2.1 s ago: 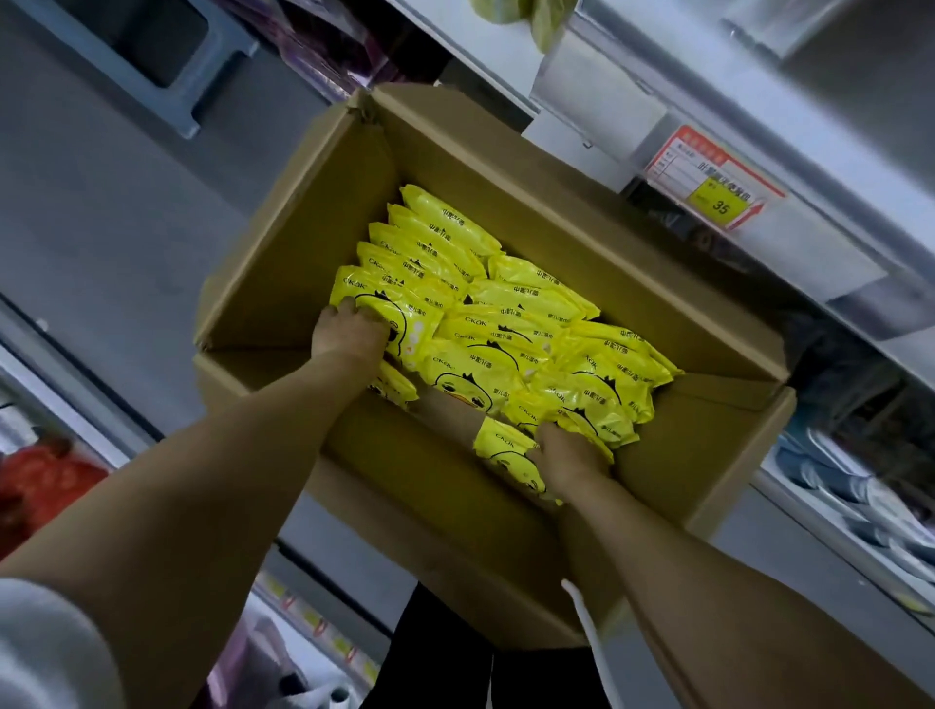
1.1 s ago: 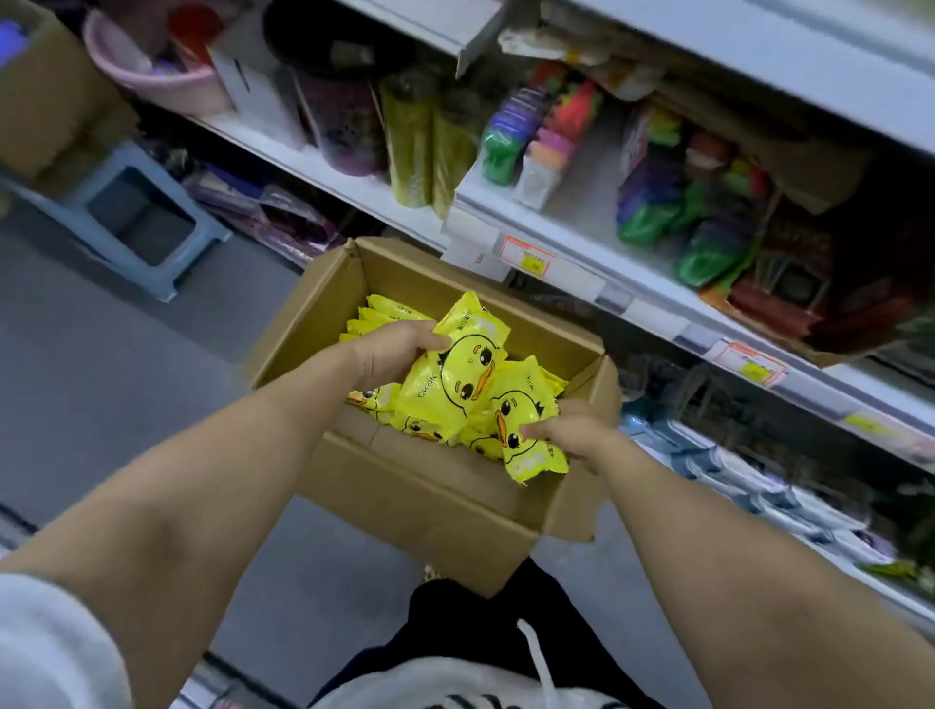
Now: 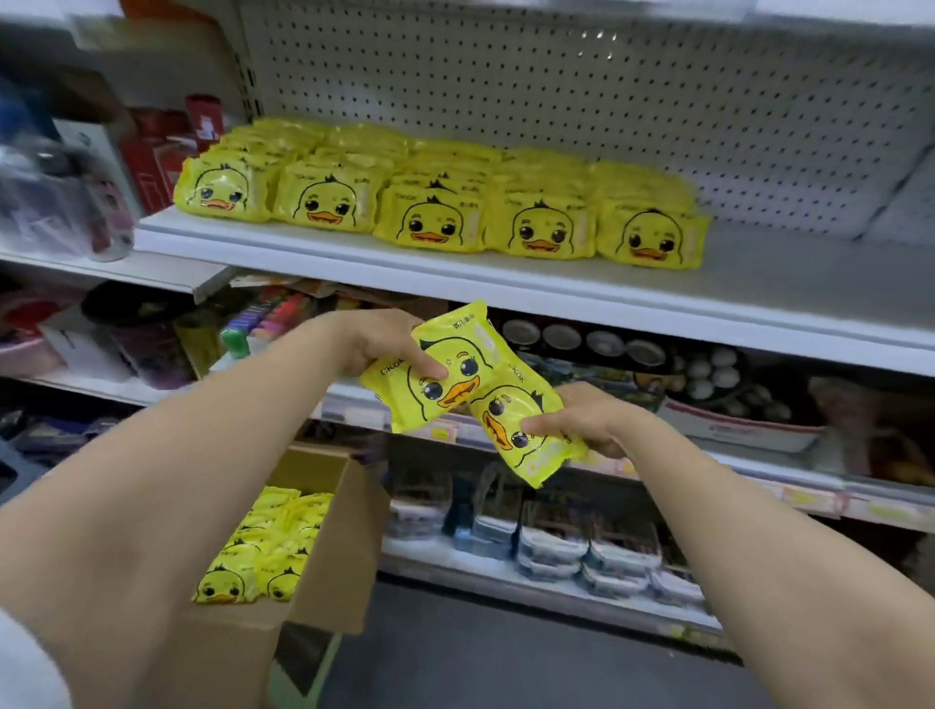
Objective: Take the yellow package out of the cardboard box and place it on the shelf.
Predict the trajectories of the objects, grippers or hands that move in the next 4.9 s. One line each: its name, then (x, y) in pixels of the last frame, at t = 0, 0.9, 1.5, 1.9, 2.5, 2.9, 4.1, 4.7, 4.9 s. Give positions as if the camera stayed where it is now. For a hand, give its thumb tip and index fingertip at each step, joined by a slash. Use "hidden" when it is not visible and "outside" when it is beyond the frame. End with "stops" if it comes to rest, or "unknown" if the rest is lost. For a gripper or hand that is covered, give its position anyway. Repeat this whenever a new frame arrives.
yellow duck wipes pack: (435, 368) (887, 153) (772, 178) (753, 187) (758, 182) (780, 151) (780, 151) hidden hidden
yellow duck wipes pack: (523, 424) (853, 291) (871, 260) (844, 247) (802, 238) (763, 227) (709, 215) (707, 204) (707, 204)
left hand: (440, 382)/(447, 366) (824, 194)/(798, 180) (740, 211)/(731, 186) (712, 215)/(711, 188) (705, 212)/(720, 164) (774, 206)/(771, 182) (705, 206)/(698, 167) (698, 224)/(690, 164) (612, 291)/(593, 233)
right hand: (525, 437)/(525, 425) (867, 294)/(867, 284) (880, 258)/(875, 248) (859, 246)/(854, 236) (822, 234)/(816, 227) (784, 223)/(782, 206) (741, 197)/(771, 178) (748, 236)/(762, 183) (670, 283)/(682, 228)

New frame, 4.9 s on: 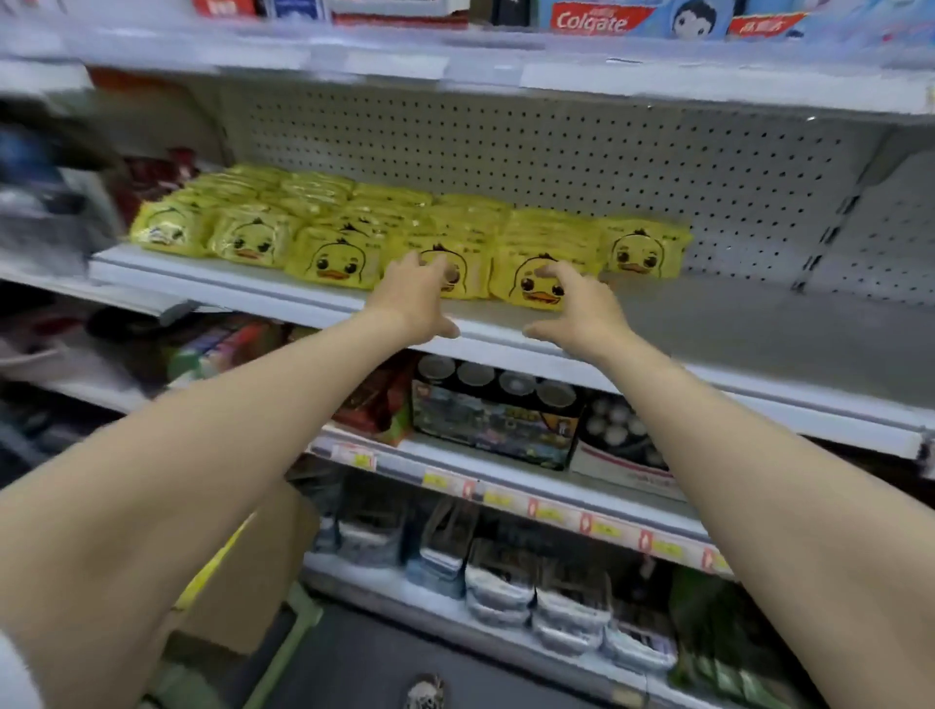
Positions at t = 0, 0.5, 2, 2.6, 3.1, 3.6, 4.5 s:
yellow duck wipes pack: hidden hidden (161, 569) (145, 579) (117, 516) (106, 465) (416, 336)
yellow duck wipes pack: hidden hidden (203, 584) (200, 591) (169, 547) (183, 506) (519, 447)
left hand: (460, 333)/(448, 277) (184, 408)/(171, 357) (148, 584)/(166, 558) (131, 588)/(135, 576) (119, 503)/(123, 499) (113, 470)/(120, 456) (446, 340)/(447, 325)
right hand: (520, 328)/(539, 275) (249, 396)/(259, 337) (197, 601)/(224, 572) (193, 588)/(218, 584) (166, 525)/(207, 519) (163, 510)/(190, 499) (508, 452)/(521, 446)

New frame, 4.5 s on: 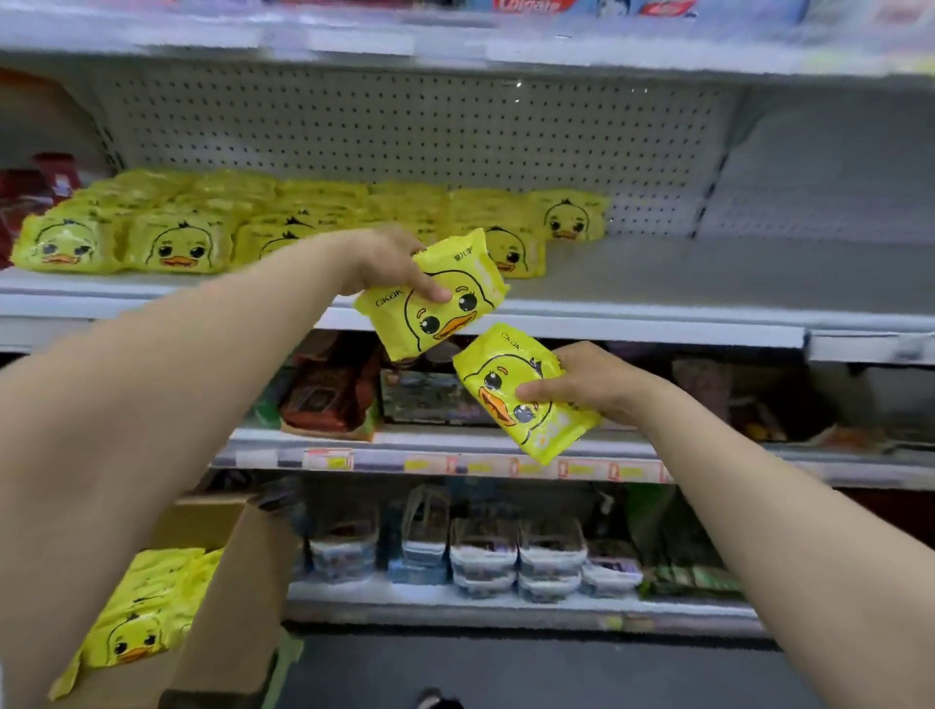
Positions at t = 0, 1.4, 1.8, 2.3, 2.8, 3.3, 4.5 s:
yellow duck wipes pack: (434, 295) (580, 204) (580, 180) (580, 180) (580, 180) hidden hidden
yellow duck wipes pack: (526, 392) (675, 238) (640, 235) (609, 213) (600, 214) (580, 225) (608, 215)
left hand: (447, 303)/(441, 291) (582, 229)/(577, 206) (621, 196)/(618, 177) (605, 198)/(605, 181) (593, 199)/(589, 190) (568, 222)/(563, 206) (465, 281)/(433, 238)
right hand: (519, 396)/(525, 391) (670, 244)/(679, 234) (635, 241)/(640, 232) (635, 207)/(640, 183) (637, 206)/(637, 201) (608, 215)/(615, 202) (518, 267)/(513, 223)

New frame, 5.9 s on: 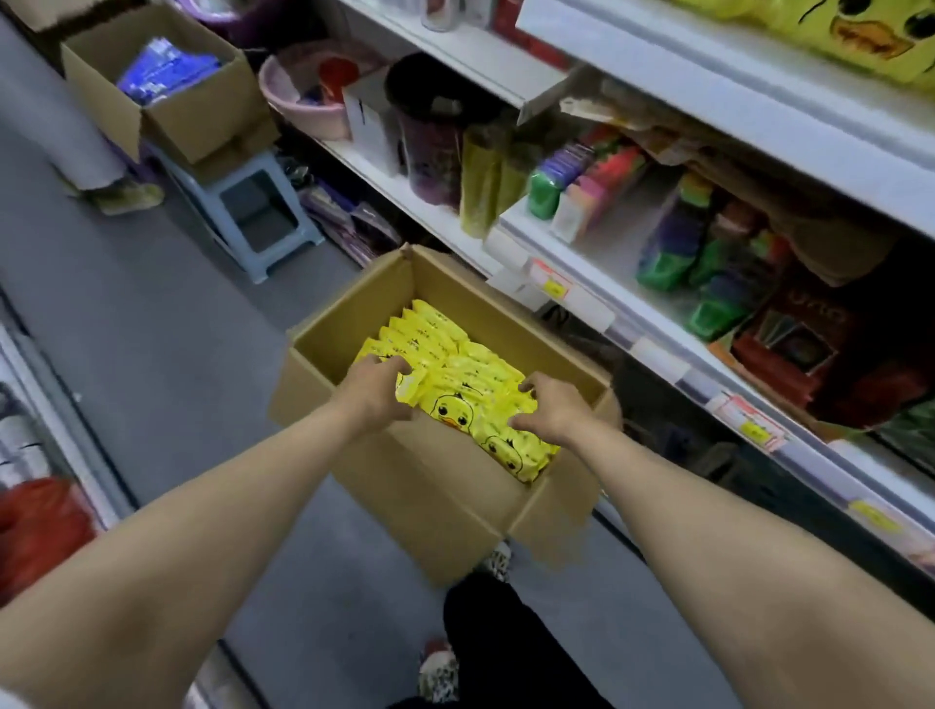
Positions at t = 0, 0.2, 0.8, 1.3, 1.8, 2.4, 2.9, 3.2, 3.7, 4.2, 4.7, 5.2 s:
yellow duck wipes pack: (400, 380) (400, 380) (400, 380) (393, 387) (379, 369) (592, 458) outside outside hidden outside outside outside
yellow duck wipes pack: (456, 409) (456, 409) (456, 409) (443, 409) (467, 412) (686, 510) outside outside hidden outside outside outside
left hand: (418, 416)/(406, 371) (401, 384)/(392, 348) (384, 378)/(400, 343) (380, 379)/(397, 355) (393, 369)/(380, 358) (592, 500)/(586, 448) outside outside unknown
right hand: (506, 424)/(521, 389) (485, 399)/(497, 375) (450, 407)/(468, 388) (450, 411)/(461, 404) (463, 393)/(499, 390) (676, 543)/(702, 538) outside outside unknown

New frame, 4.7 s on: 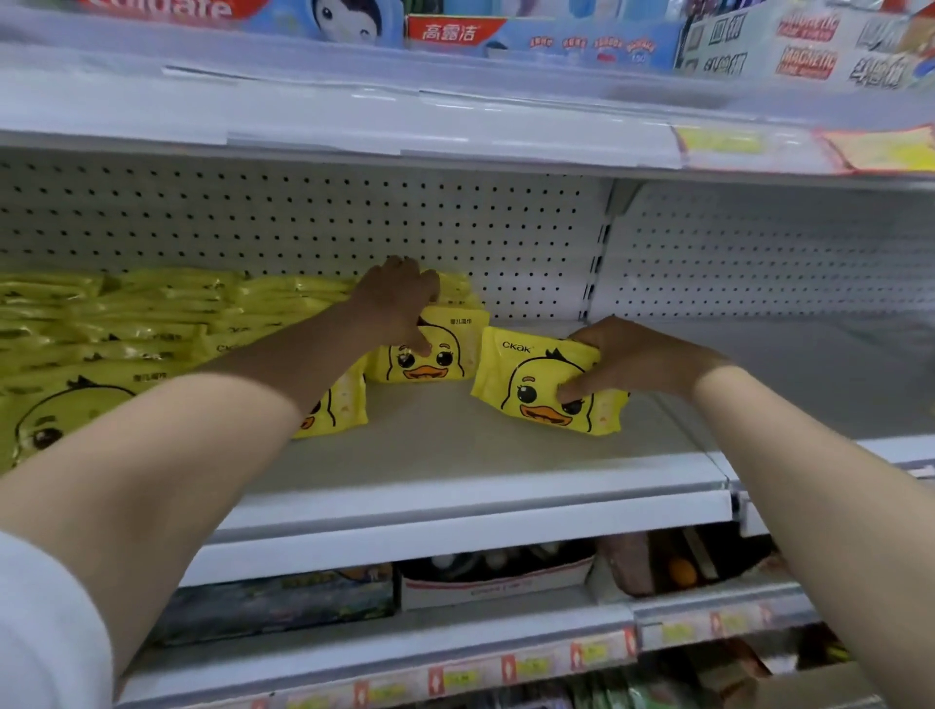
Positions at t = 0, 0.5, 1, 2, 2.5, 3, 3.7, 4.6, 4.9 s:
yellow duck wipes pack: (428, 345) (381, 370) hidden hidden hidden hidden hidden hidden hidden
yellow duck wipes pack: (549, 383) (473, 362) (438, 359) (440, 347) stops
left hand: (435, 353)/(431, 294) (475, 381)/(482, 329) (439, 376)/(436, 319) (406, 365)/(376, 291) (101, 491)/(19, 411) unknown
right hand: (560, 401)/(561, 379) (506, 362)/(507, 336) (495, 361)/(494, 348) (493, 334)/(500, 296) (256, 436)/(250, 358) outside outside outside outside

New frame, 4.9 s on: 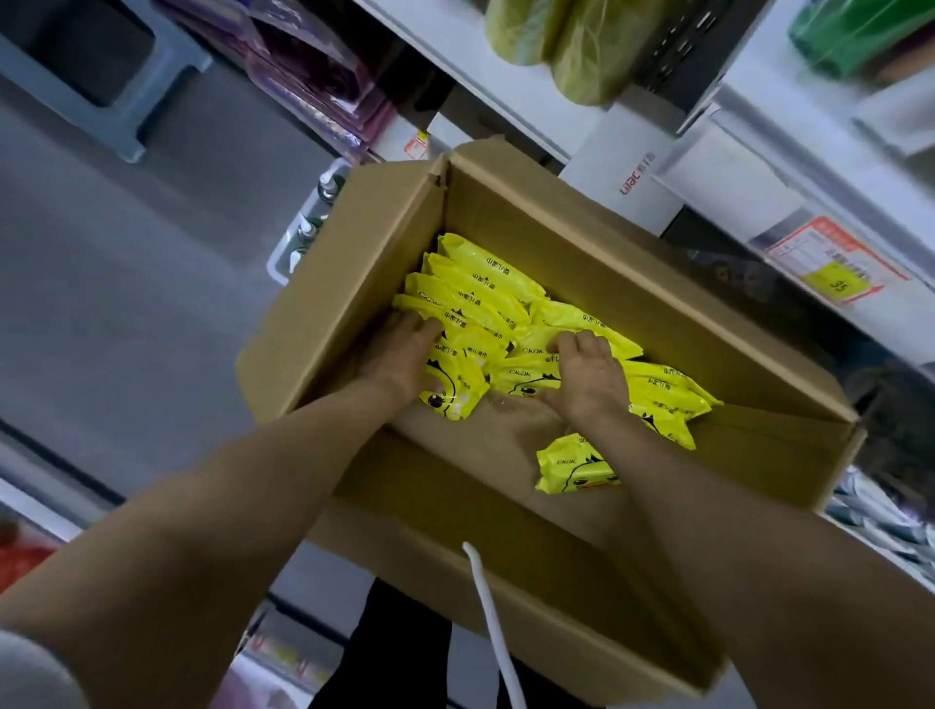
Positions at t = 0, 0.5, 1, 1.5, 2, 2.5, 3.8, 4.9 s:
yellow duck wipes pack: (453, 384) (442, 399) (462, 413) (875, 643) hidden hidden hidden hidden
yellow duck wipes pack: (526, 376) (518, 387) (609, 418) outside outside hidden hidden hidden
left hand: (440, 391)/(434, 335) (421, 413)/(437, 368) (483, 413)/(460, 364) (911, 698)/(831, 553) unknown
right hand: (538, 393)/(553, 349) (546, 401)/(543, 379) (613, 425)/(643, 389) outside outside unknown

